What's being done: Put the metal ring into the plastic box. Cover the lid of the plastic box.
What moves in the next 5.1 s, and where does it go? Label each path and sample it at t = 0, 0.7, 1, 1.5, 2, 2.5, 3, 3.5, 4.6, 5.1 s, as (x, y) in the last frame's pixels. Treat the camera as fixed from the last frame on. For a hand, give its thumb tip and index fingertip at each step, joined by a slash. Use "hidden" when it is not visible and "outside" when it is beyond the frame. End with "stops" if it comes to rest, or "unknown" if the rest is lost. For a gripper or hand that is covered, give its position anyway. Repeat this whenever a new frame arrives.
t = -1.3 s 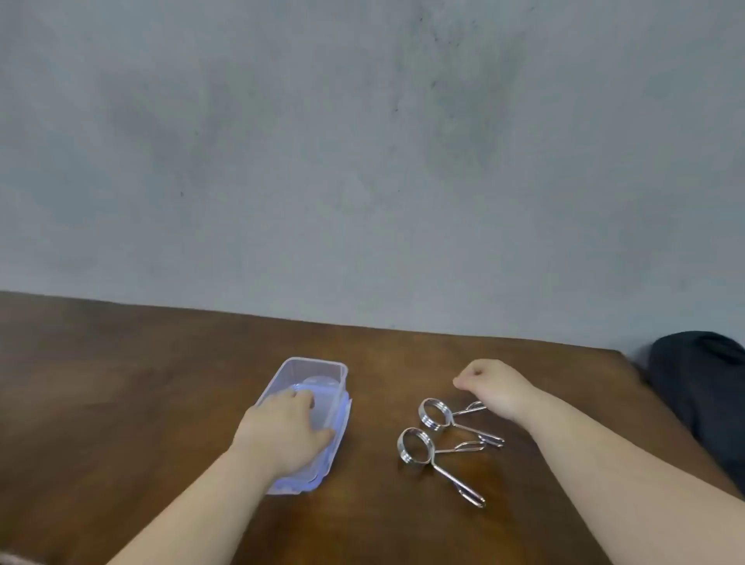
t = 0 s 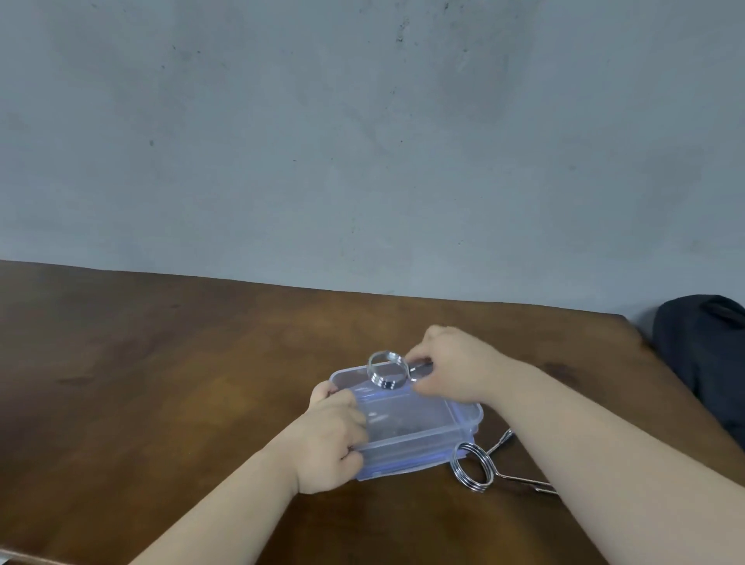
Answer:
clear plastic box: (405, 416) (402, 414) (404, 414) (404, 413) (405, 414) (403, 415) (402, 415) (405, 416) (416, 397) (443, 358)
metal spring ring clip: (404, 372) (385, 414) (384, 417) (384, 417) (384, 417) (384, 417) (384, 417) (384, 417) (389, 409) (418, 367)
metal spring ring clip: (490, 471) (490, 471) (490, 471) (490, 471) (500, 479) (423, 396) (392, 407) (399, 408) (416, 396) (441, 360)
left hand: (348, 443)/(337, 449) (340, 450)/(343, 453) (348, 451)/(366, 446) (364, 459)/(360, 447) (366, 455)/(358, 442) (365, 454)/(357, 442) (362, 450)/(350, 442) (361, 450)/(351, 440) (371, 473)/(339, 382) (370, 481)/(383, 479)
right hand: (415, 384)/(399, 372) (393, 429)/(386, 408) (446, 377)/(436, 380) (499, 507)/(489, 422) (501, 492)/(526, 498) (428, 397)/(454, 404) (420, 407)/(421, 412) (433, 413)/(435, 422) (428, 423)/(449, 429) (455, 388)/(484, 395)

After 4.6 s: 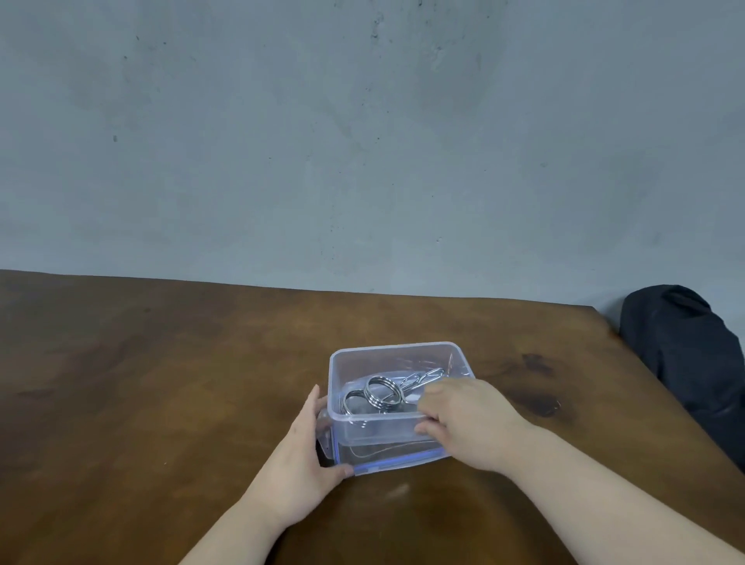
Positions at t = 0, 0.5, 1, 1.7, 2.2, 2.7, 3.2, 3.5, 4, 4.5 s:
clear plastic box: (399, 394) (425, 353) (432, 369) (426, 396) stops
clear lid with blue rim: (392, 431) (401, 435) (418, 474) (425, 376) stops
metal spring ring clip: (372, 407) (400, 364) (407, 375) (398, 395) (398, 395) (398, 395) (398, 395) (398, 395) hidden hidden
metal spring ring clip: (399, 393) (422, 356) (431, 370) (425, 388) stops
left hand: (357, 472)/(321, 382) (356, 480)/(368, 477) (349, 484)/(343, 483) (341, 327)/(349, 352) (380, 332)/(384, 345) (373, 338)/(381, 346) (375, 346)/(388, 336) (416, 367)/(406, 332) (408, 422)/(424, 341) (414, 424)/(402, 331)
right hand: (412, 419)/(433, 424) (437, 382)/(466, 388) (446, 396)/(477, 395) (506, 337)/(480, 366) (490, 360)/(500, 373) (490, 365)/(486, 377) (468, 363)/(460, 366) (442, 411)/(463, 330) (451, 424)/(429, 340) (440, 427)/(448, 334)

